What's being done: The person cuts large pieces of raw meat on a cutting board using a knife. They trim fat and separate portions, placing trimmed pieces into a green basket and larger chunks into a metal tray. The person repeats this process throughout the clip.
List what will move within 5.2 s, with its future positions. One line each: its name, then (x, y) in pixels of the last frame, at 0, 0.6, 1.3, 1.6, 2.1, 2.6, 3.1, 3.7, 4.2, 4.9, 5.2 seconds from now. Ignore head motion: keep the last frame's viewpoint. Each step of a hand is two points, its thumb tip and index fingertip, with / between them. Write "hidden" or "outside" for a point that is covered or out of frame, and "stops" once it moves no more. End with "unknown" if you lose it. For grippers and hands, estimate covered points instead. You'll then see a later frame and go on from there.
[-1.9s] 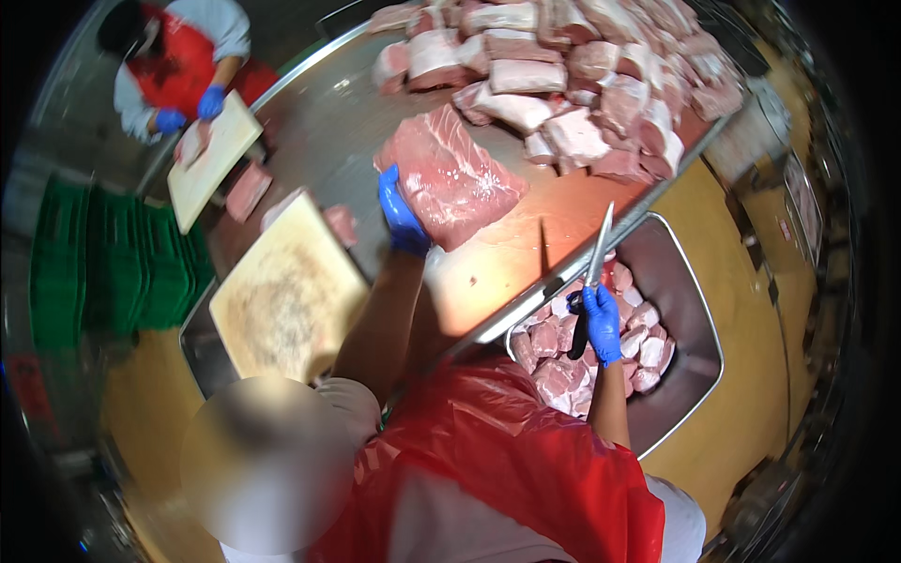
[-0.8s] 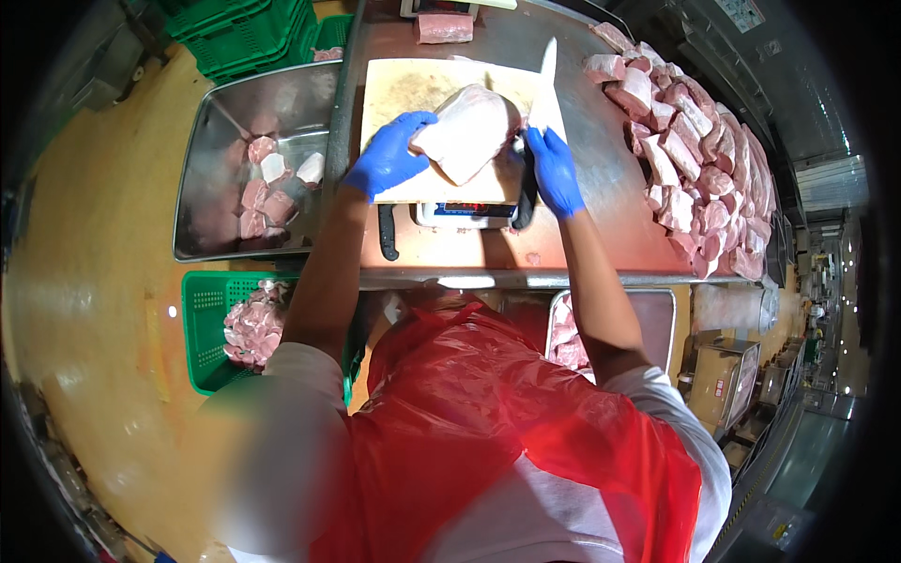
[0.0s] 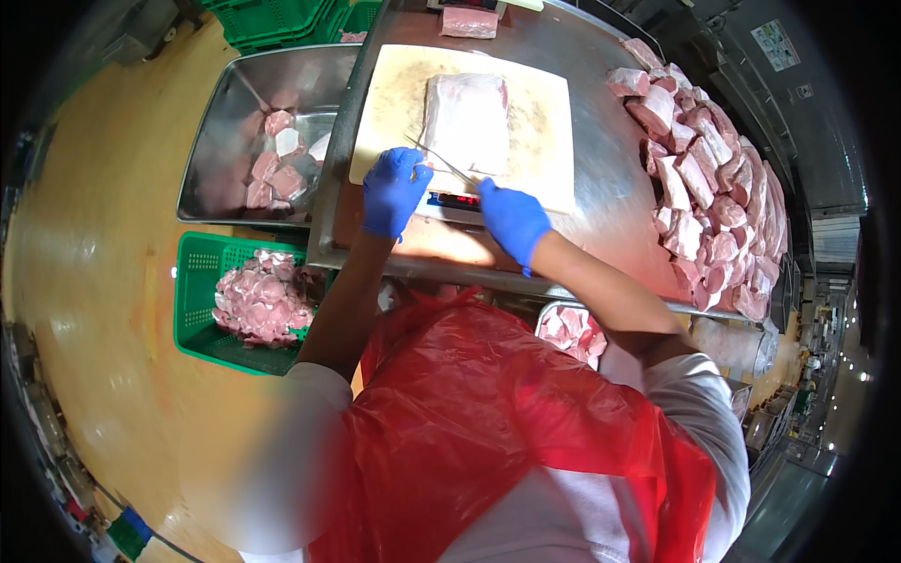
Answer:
long knife with black handle: (466, 179) (484, 208) (494, 185) (539, 142) (531, 181) (428, 158) (514, 144) (441, 132) (502, 206) (445, 176) (542, 208)
broad pork slab with white fat cap: (466, 124) (465, 121) (465, 121) (468, 116) (434, 117) (434, 118) (434, 118) (447, 116) stops
left hand: (422, 165)/(416, 157) (405, 163)/(397, 145) (288, 235)/(274, 221) (472, 156)/(434, 109) (399, 154)/(396, 129) (393, 161)/(388, 160) (283, 211)/(274, 206) (396, 163)/(395, 143) (379, 158)/(370, 146) (381, 156)/(366, 154) (292, 203)/(276, 193)
right hand: (489, 209)/(490, 195) (513, 248)/(515, 234) (505, 219)/(511, 215) (536, 160)/(538, 166) (533, 206)/(538, 202) (460, 186)/(459, 172) (506, 158)/(506, 164) (457, 153)/(461, 150) (526, 228)/(532, 218) (471, 211)/(472, 198) (545, 238)/(553, 236)

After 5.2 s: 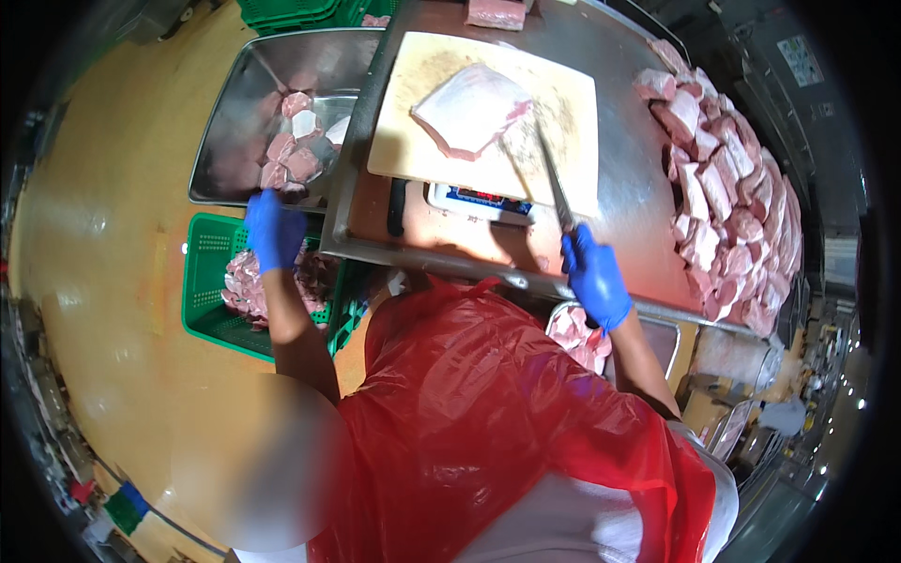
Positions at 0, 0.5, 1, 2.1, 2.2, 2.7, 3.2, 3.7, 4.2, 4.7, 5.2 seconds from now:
long knife with black handle: (562, 208) (617, 208) (527, 166) (566, 140) (546, 159) (483, 112) (553, 218) (481, 141) (590, 183) (541, 119) (494, 167)
broad pork slab with white fat cap: (472, 111) (509, 127) (518, 145) (514, 127) (504, 130) (504, 106) (505, 111) (507, 113) (507, 113) (501, 114) (511, 117)
left hand: (305, 192)/(288, 181) (476, 134)/(532, 115) (495, 167)/(495, 153) (475, 146)/(472, 115) (487, 128)/(491, 94) (465, 135)/(457, 125) (467, 134)/(455, 124) (468, 137)/(450, 135) (342, 185)/(335, 155) (453, 126)/(461, 116) (414, 124)/(414, 113)
right hand: (563, 239)/(571, 237) (605, 226)/(604, 231) (535, 193)/(542, 192) (562, 144)/(553, 154) (544, 156)/(535, 166) (493, 144)/(499, 141) (563, 243)/(569, 234) (498, 173)/(503, 163) (578, 191)/(576, 206) (532, 133)/(539, 137) (505, 200)/(513, 192)

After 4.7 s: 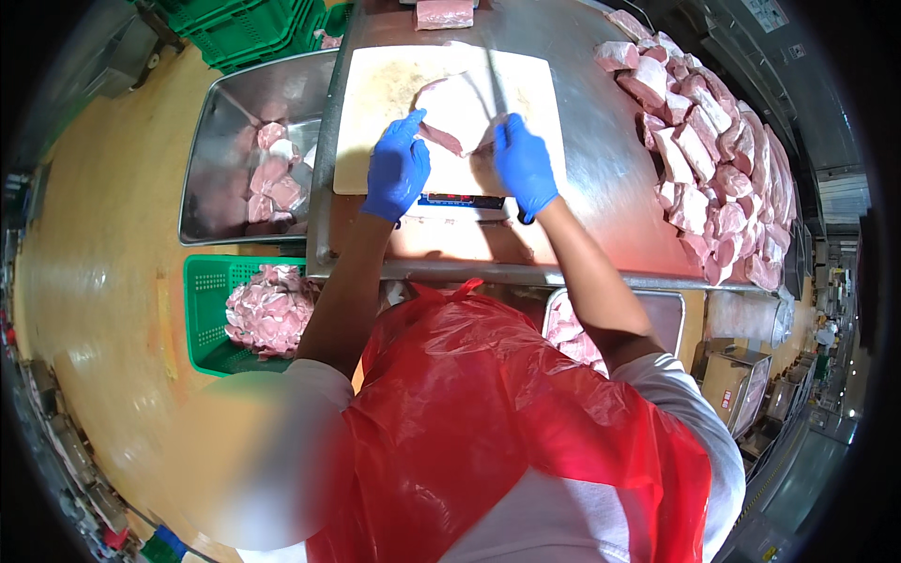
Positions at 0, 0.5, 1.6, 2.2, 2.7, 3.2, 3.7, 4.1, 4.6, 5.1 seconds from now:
long knife with black handle: (501, 113) (462, 168) (534, 234) (558, 146) (568, 202) (435, 143) (487, 157) (456, 158) (590, 220) (561, 158)
left hand: (416, 134)/(422, 122) (376, 137)/(374, 127) (311, 226)/(302, 224) (493, 142)/(503, 87) (390, 163)/(390, 150) (423, 155)/(417, 152) (444, 151)/(431, 141) (429, 152)/(420, 154) (252, 261)/(241, 255) (486, 135)/(476, 80)
right hand: (494, 128)/(503, 130) (477, 199)/(484, 189) (549, 265)/(555, 254) (550, 171)/(556, 173) (566, 228)/(572, 227) (459, 172)/(462, 159) (500, 186)/(509, 177) (478, 186)/(481, 177) (584, 236)/(582, 239) (557, 176)/(556, 183)

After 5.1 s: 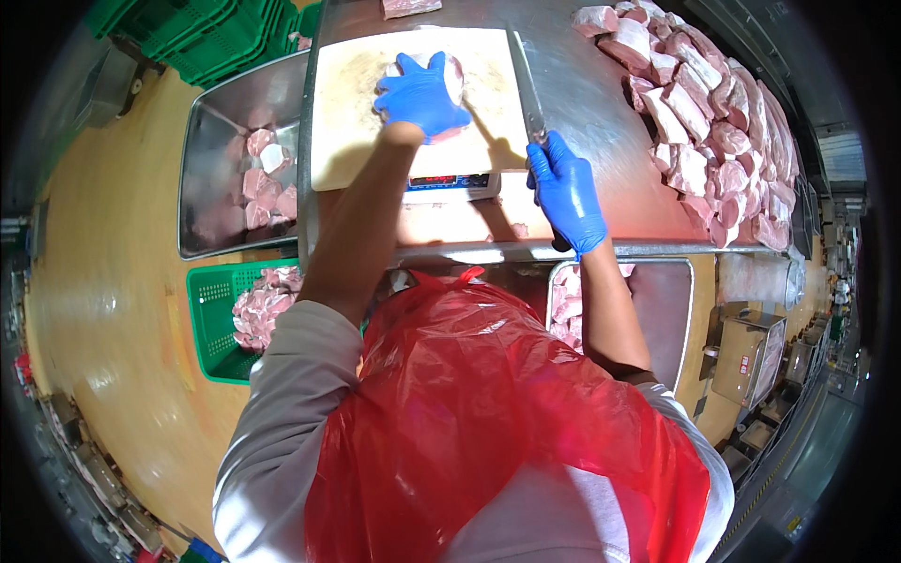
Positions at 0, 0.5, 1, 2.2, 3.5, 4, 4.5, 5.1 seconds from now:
long knife with black handle: (535, 127) (521, 113) (637, 227) (668, 248) (519, 52) (488, 84) (522, 126) (497, 171)
broad pork slab with white fat cap: (429, 97) (384, 97) hidden hidden (275, 183) stops
thick pork loin chunk with dark red end: hidden hidden hidden (511, 62) (439, 103) (437, 105) (430, 88) (427, 95)
left hand: (459, 114)/(442, 61) (409, 107)/(404, 62) (558, 67)/(571, 48) (520, 60)/(518, 41) (405, 127)/(370, 85) (395, 94)/(387, 65) (424, 126)/(402, 105) (398, 137)/(382, 136)
right hand: (532, 146)/(533, 153) (526, 139)/(530, 137) (627, 240)/(625, 243) (661, 254)/(656, 255) (507, 52)/(501, 56) (481, 82)/(483, 93) (521, 150)/(524, 144) (526, 195)/(525, 181)

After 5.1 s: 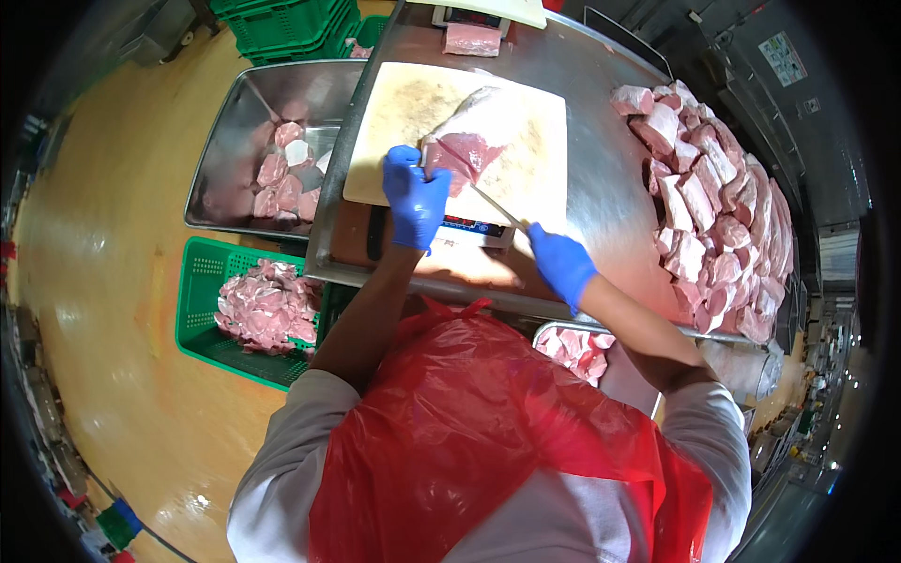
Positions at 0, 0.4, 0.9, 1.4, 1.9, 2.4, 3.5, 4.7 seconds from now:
long knife with black handle: (515, 222) (463, 137) (527, 235) (574, 201) (589, 271) (534, 188) (475, 189) (591, 226)
thick pork loin chunk with dark red end: (472, 137) (474, 123) (476, 132) (477, 130) (487, 160) (476, 144) (477, 146) (485, 140)
lean red meat offcut: (443, 172) (436, 158) (342, 190) hidden hidden hidden hidden hidden
left hand: (436, 169)/(423, 163) (436, 166)/(414, 148) (341, 194)/(333, 176) (476, 132)/(444, 84) (453, 136)/(501, 124) (460, 177)/(461, 164) (443, 214)/(440, 209) (453, 156)/(496, 106)
right hand: (536, 251)/(538, 237) (477, 174)/(484, 162) (549, 265)/(551, 248) (565, 222)/(570, 227) (582, 287)/(585, 292) (535, 210)/(540, 210) (499, 215)/(501, 204) (584, 243)/(585, 247)

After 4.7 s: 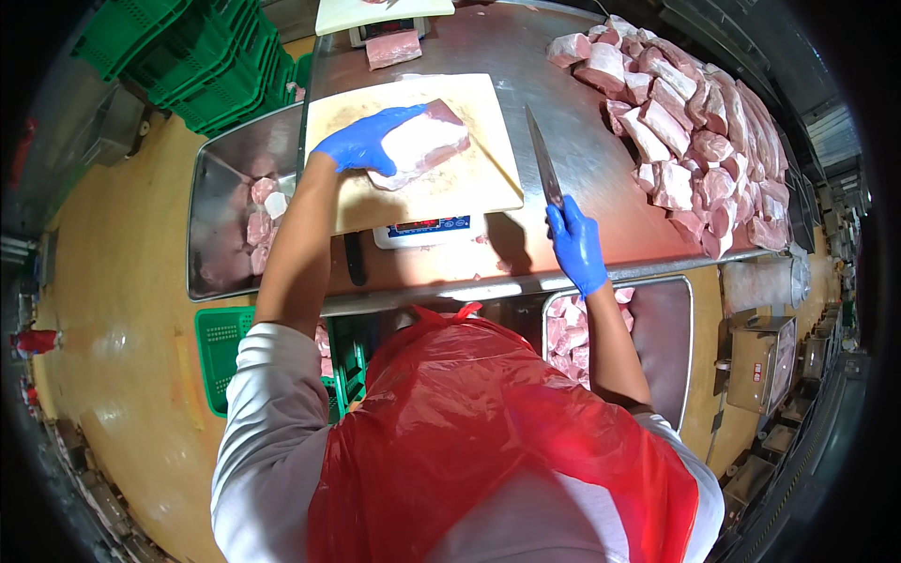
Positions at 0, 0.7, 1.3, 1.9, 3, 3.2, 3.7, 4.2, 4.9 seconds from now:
long knife with black handle: (552, 190) (386, 148) (462, 188) (425, 201) (445, 221) (466, 214) (390, 179) (524, 224) (556, 207)
thick pork loin chunk with dark red end: (417, 144) (418, 140) (404, 149) (406, 154) (406, 154) (406, 154) (417, 151) (424, 156) (438, 160)
thin pink meat strip: hidden hidden hidden hidden hidden (382, 194) (383, 195) (291, 273) hidden
left hand: (395, 168)/(420, 107) (388, 179)/(385, 184) (395, 168)/(367, 165) (373, 183)/(366, 193) (312, 234)/(310, 227) (376, 208)/(368, 197) (385, 195)/(375, 198) (282, 276)/(276, 280) (427, 175)/(461, 154)
right hand: (549, 209)/(552, 212) (400, 178)/(405, 165) (479, 219)/(487, 210) (446, 226)/(452, 212) (470, 250)/(471, 236) (492, 245)/(497, 235) (426, 202)/(424, 191) (545, 242)/(549, 231) (550, 229)/(556, 227)

